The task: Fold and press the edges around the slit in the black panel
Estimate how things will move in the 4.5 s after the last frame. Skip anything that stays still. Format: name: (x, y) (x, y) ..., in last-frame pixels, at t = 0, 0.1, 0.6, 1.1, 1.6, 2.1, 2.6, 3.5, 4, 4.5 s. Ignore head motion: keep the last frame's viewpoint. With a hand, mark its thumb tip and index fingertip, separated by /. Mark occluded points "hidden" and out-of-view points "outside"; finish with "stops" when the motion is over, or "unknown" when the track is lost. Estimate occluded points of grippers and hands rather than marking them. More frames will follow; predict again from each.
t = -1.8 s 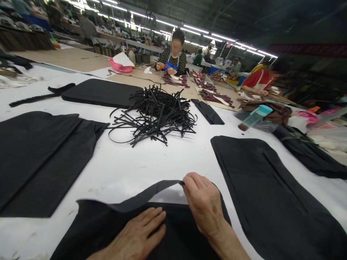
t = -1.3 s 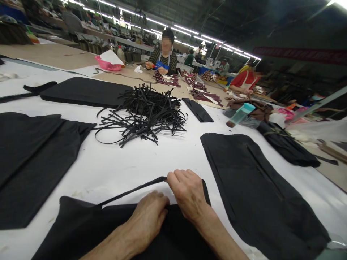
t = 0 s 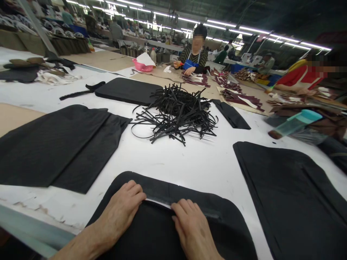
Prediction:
left hand: (140, 197)/(144, 206) (140, 197)/(145, 206) (139, 199)/(146, 205) (136, 208)/(146, 208) (136, 212)/(151, 203) (125, 210)/(141, 201) (132, 211)/(152, 203) (157, 224)/(171, 208) (162, 226)/(174, 213) (179, 219)/(191, 215)
right hand: (179, 214)/(172, 215) (171, 210)/(165, 211) (165, 207)/(157, 206) (164, 211)/(157, 208) (162, 213)/(153, 201) (163, 213)/(156, 204) (161, 213)/(156, 204) (196, 226)/(191, 222) (208, 219)/(201, 217) (204, 225)/(200, 225)

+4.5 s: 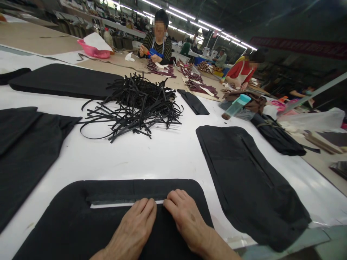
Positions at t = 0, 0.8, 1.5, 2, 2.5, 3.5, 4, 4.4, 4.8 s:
black fabric panel with slit: (129, 230) (131, 225) (126, 227) (128, 233) (127, 234) (121, 228) stops
left hand: (145, 214)/(158, 204) (156, 221)/(172, 203) (166, 216)/(175, 200) (133, 229)/(143, 213) (137, 228)/(152, 213) (83, 205)/(99, 207) (90, 204)/(98, 210) (89, 202)/(97, 206) (90, 199)/(94, 207)
right hand: (170, 210)/(165, 211) (188, 212)/(181, 211) (188, 210)/(178, 199) (193, 214)/(180, 203) (160, 219)/(152, 210) (119, 205)/(110, 206) (119, 200)/(115, 208) (125, 203)/(119, 207) (132, 198)/(128, 206)

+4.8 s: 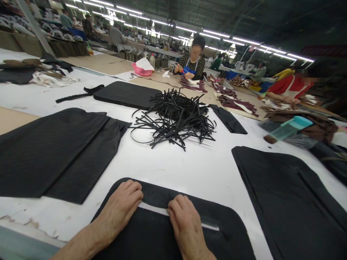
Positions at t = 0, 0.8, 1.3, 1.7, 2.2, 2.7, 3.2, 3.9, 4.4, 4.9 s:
left hand: (140, 196)/(142, 204) (141, 194)/(143, 200) (140, 195)/(143, 197) (144, 208)/(162, 203) (137, 208)/(149, 204) (131, 206)/(149, 197) (151, 218)/(167, 207) (155, 221)/(166, 207) (156, 221)/(168, 207) (153, 223)/(167, 208)

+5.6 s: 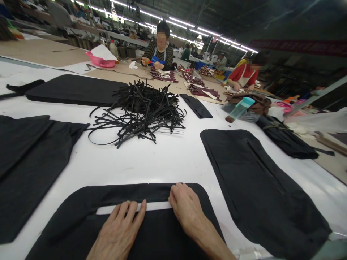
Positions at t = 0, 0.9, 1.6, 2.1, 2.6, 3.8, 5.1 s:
black fabric panel with slit: (133, 231) (136, 225) (137, 220) (137, 221) (136, 223) (132, 232) (123, 240)
left hand: (125, 225)/(144, 204) (150, 215)/(168, 199) (165, 213)/(176, 198) (170, 210)/(184, 196) (140, 217)/(155, 204) (119, 205)/(119, 208) (92, 251)/(102, 226)
right hand: (174, 194)/(172, 200) (182, 200)/(180, 201) (186, 200)/(187, 197) (192, 200)/(189, 199) (192, 200)/(191, 200) (172, 197)/(173, 202) (101, 207)/(102, 207)

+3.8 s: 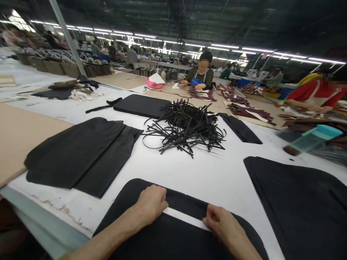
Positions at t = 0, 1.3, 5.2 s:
black fabric panel with slit: (73, 152) (73, 152) (63, 145)
left hand: (163, 204)/(163, 206) (141, 232)/(150, 215) (81, 146)/(77, 154)
right hand: (210, 220)/(211, 226) (149, 199)/(150, 199) unknown

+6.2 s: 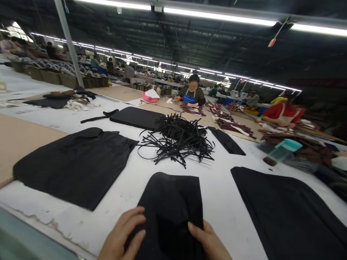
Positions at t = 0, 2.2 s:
black fabric panel with slit: (171, 220) (173, 232)
left hand: (141, 222)/(141, 208) (156, 200)/(161, 206)
right hand: (190, 223)/(182, 218) (202, 204)/(193, 202)

